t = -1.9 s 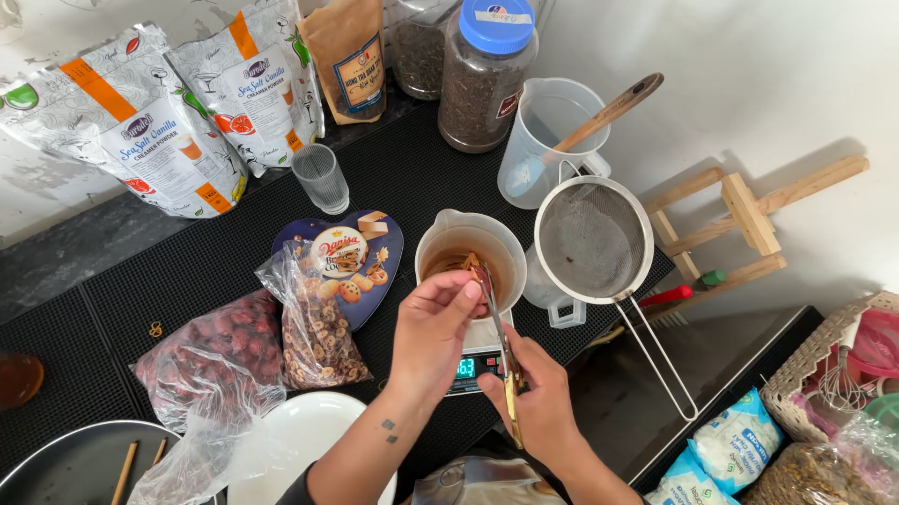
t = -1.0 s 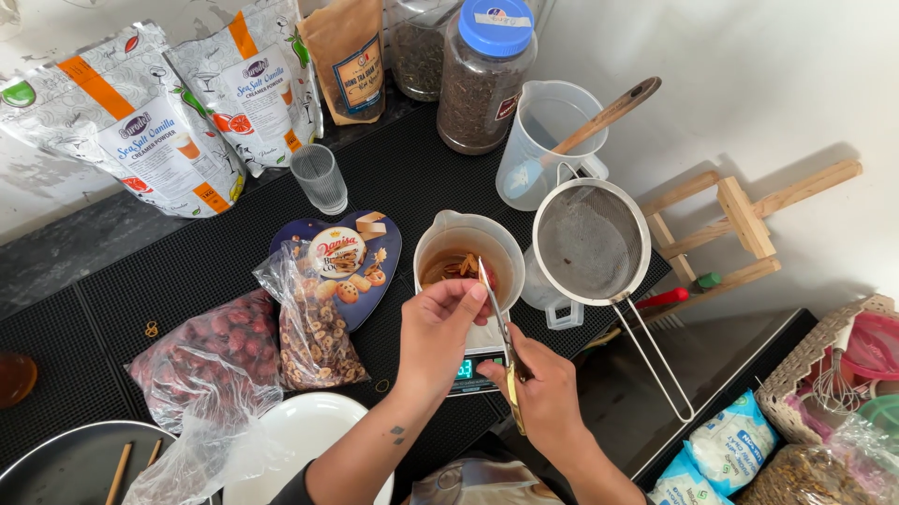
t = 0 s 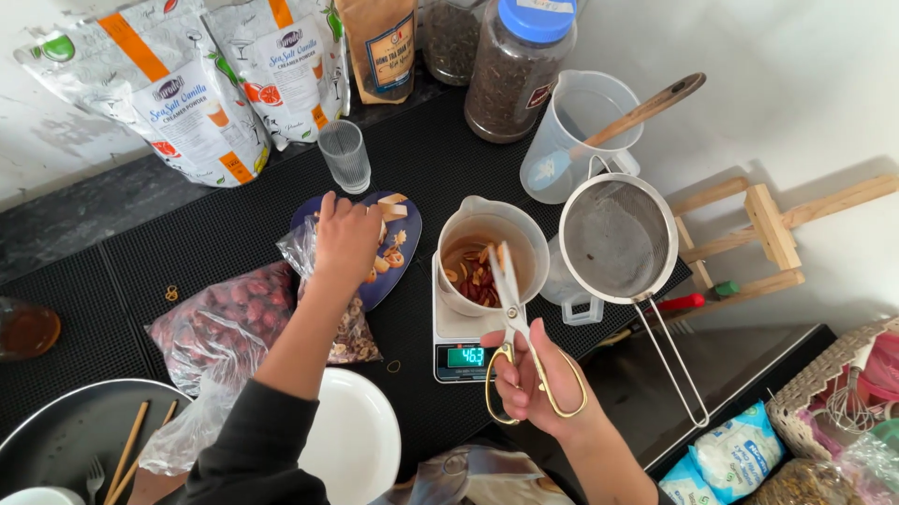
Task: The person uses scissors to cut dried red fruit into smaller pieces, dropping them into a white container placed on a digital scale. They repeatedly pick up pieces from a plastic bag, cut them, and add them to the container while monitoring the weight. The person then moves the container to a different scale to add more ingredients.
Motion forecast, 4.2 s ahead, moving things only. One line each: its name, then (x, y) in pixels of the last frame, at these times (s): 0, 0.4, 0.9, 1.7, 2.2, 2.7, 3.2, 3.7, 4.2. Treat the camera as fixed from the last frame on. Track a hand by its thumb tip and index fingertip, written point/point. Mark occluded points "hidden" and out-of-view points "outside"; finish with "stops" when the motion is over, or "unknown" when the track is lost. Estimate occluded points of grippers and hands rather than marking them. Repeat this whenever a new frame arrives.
gold-handled scissors: (514, 316) (514, 310) (514, 311) (565, 321) (529, 331) (530, 343) (530, 340) (543, 338) (534, 409)
left hand: (362, 226)/(369, 226) (382, 209)/(385, 191) (475, 256)/(492, 254) (322, 297)/(297, 271) (239, 451)/(243, 466) (251, 410)/(267, 406) (267, 372)/(268, 348) (232, 451)/(235, 455) (393, 386)/(418, 380)
right hand: (537, 320)/(484, 340) (544, 314)/(485, 338) (547, 314)/(487, 340) (600, 337)/(537, 339) (557, 348)/(511, 355) (555, 364)/(510, 368) (554, 358)/(511, 364) (563, 354)/(524, 359) (505, 413)/(518, 377)

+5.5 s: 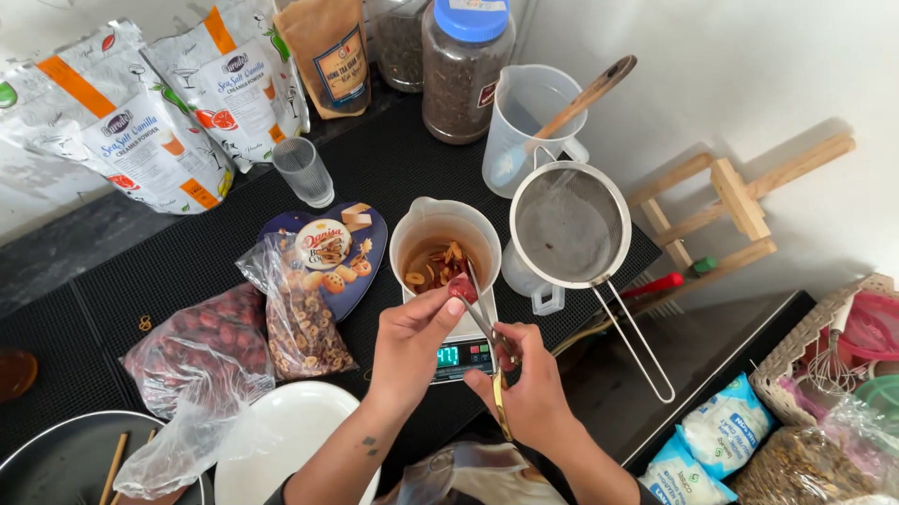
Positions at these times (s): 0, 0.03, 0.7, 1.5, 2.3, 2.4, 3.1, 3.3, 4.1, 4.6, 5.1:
gold-handled scissors: (493, 344) (492, 344) (472, 340) (484, 340) (481, 335) (482, 335) (469, 326) (472, 325) (482, 330) stops
dried red date: (461, 289) (462, 292) (445, 273) (433, 268) (451, 277) (450, 277) (431, 265) (433, 269) (449, 276) (455, 271) (452, 269)
left hand: (460, 303)/(469, 285) (461, 304)/(471, 289) (446, 278)/(455, 285) (426, 271)/(433, 259) (444, 281)/(448, 274) (443, 282)/(447, 275) (425, 267)/(430, 257) (426, 269)/(433, 253) (446, 284)/(449, 271) (452, 277)/(447, 262) (450, 276)/(446, 263)
right hand: (469, 373)/(499, 331) (468, 374)/(498, 330) (450, 355)/(469, 341) (462, 360)/(481, 336) (456, 356)/(483, 325) (457, 355)/(485, 325) (451, 347)/(468, 341) (455, 352)/(475, 335) (461, 354)/(487, 329) stops

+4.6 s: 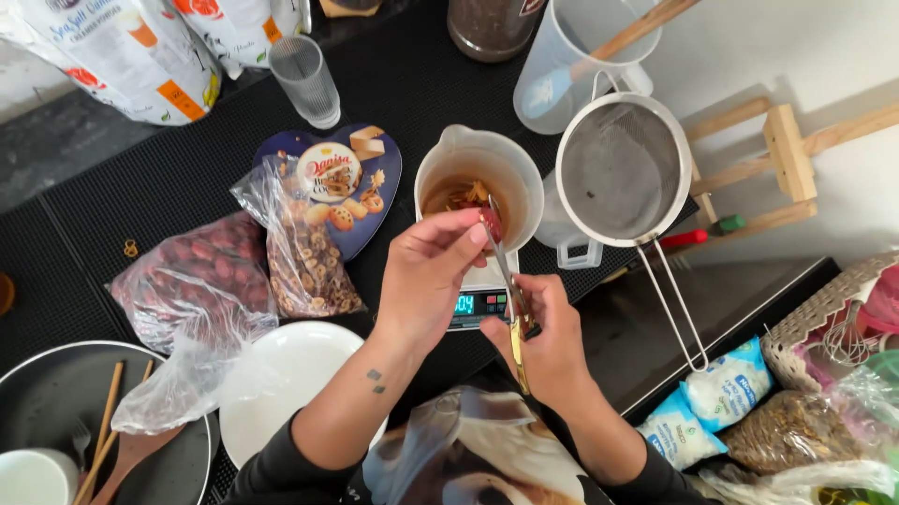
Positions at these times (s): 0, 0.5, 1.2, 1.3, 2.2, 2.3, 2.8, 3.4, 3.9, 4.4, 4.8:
dried red date: (489, 224) (484, 221) (473, 220) (472, 221) (464, 227) (463, 225) (455, 219) stops
left hand: (486, 232)/(480, 213) (481, 229)/(477, 214) (462, 218)/(482, 201) (463, 220)/(480, 205) (453, 234)/(464, 228) (451, 232)/(462, 226) (443, 219)/(455, 215) (442, 216)/(455, 215) (447, 221)/(461, 219) (444, 221)/(456, 221) (454, 217)/(456, 215)
right hand: (483, 320)/(514, 284) (479, 312)/(511, 287) (481, 323)/(504, 302) (481, 324)/(502, 300) (475, 329)/(495, 303) (475, 324)/(494, 303) (481, 325)/(498, 294) (483, 322)/(501, 293) stops

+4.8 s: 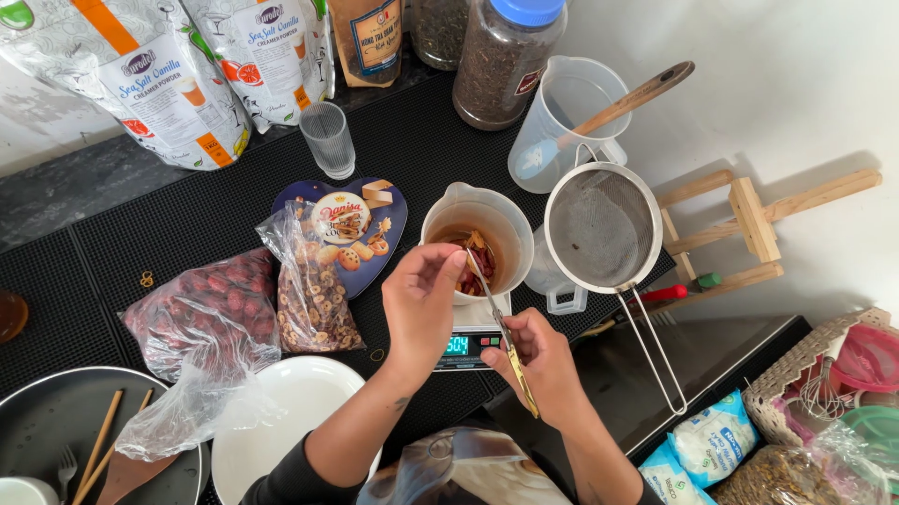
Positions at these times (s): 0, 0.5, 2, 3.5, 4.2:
gold-handled scissors: (501, 324) (502, 326) (513, 304) (531, 301) (547, 303)
dried red date: (465, 254) (471, 257) (356, 206) hidden hidden
left hand: (460, 255)/(462, 254) (471, 267)/(472, 252) (350, 212)/(353, 195) (215, 466)/(216, 486) (225, 373)/(226, 366)
right hand: (483, 353)/(502, 334) (481, 349)/(501, 334) (549, 310)/(491, 332) (563, 312)/(506, 325) (580, 316)/(519, 324)

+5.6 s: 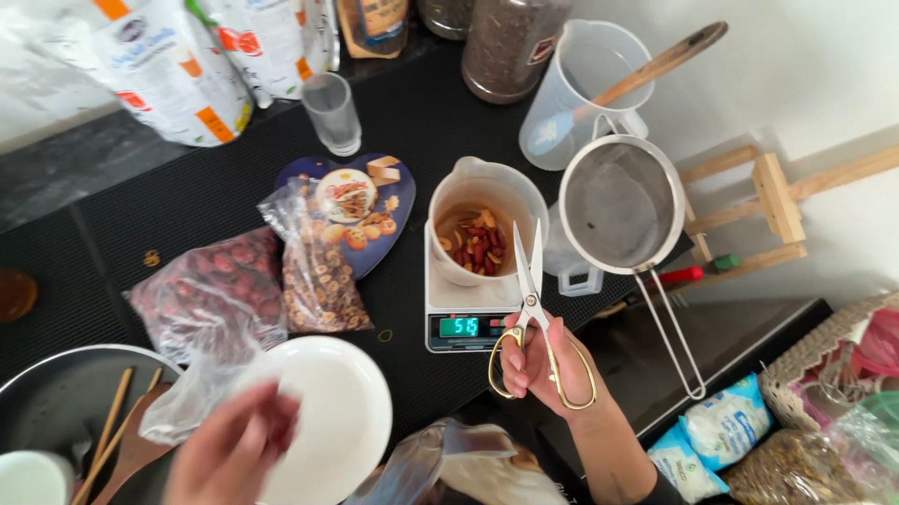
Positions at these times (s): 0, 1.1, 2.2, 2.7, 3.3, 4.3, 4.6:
gold-handled scissors: (531, 303) (518, 312) (505, 299) (513, 308) (507, 311) (499, 292) (496, 291)
dried red date: (279, 417) (500, 248) (479, 219) (482, 225) (491, 237) (482, 222) (479, 218)
left hand: (256, 426)/(269, 388) (503, 259)/(497, 227) (482, 222)/(475, 203) (470, 224)/(481, 210) (478, 234)/(488, 223) (474, 220)/(476, 210) (482, 224)/(477, 212)
right hand: (556, 321)/(503, 324) (494, 335)/(520, 305) (477, 317)/(498, 304) (500, 331)/(498, 311) (484, 330)/(503, 309) (476, 317)/(497, 307) (472, 316)/(494, 307)

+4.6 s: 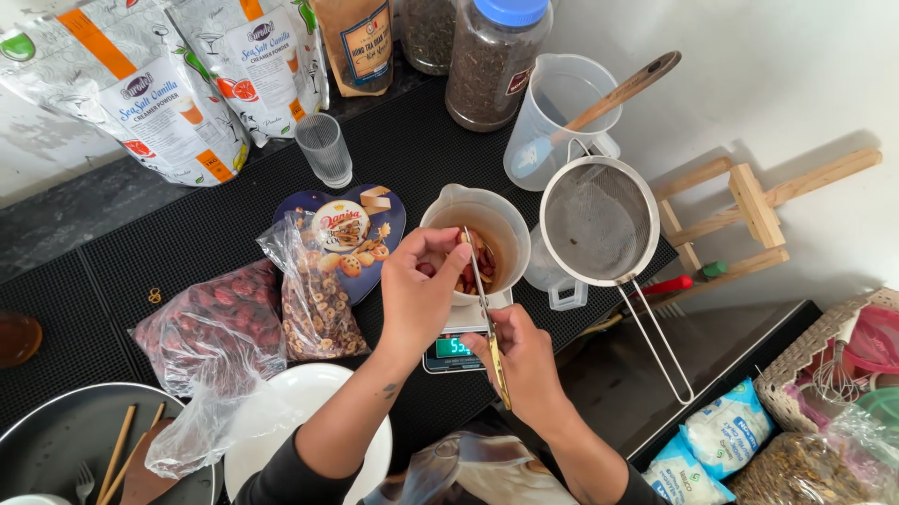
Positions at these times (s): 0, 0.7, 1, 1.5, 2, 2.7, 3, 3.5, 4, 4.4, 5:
gold-handled scissors: (486, 311) (493, 318) (493, 314) (493, 309) (492, 303) (498, 317) (495, 315) (495, 314) (498, 311) (503, 302) (530, 294)
dried red date: (464, 243) (471, 257) (473, 259) (476, 262) (467, 250) (468, 253) (470, 257) (472, 262) (472, 251) (434, 241) hidden
left hand: (466, 249)/(462, 238) (462, 256)/(465, 240) (467, 258)/(464, 247) (473, 259)/(472, 251) (468, 254)/(465, 241) (463, 260)/(466, 249) (468, 265)/(470, 254) (470, 269)/(469, 260) (471, 255)/(471, 248) (440, 244)/(438, 237) (357, 226)/(353, 221)
right hand: (464, 337)/(484, 327) (490, 354)/(484, 332) (487, 349)/(484, 327) (483, 342)/(485, 324) (471, 332)/(493, 312) (478, 342)/(495, 319) (470, 348)/(499, 313) (475, 346)/(500, 313) (475, 341)/(493, 322) (507, 322)/(487, 325) (558, 307)/(500, 316)

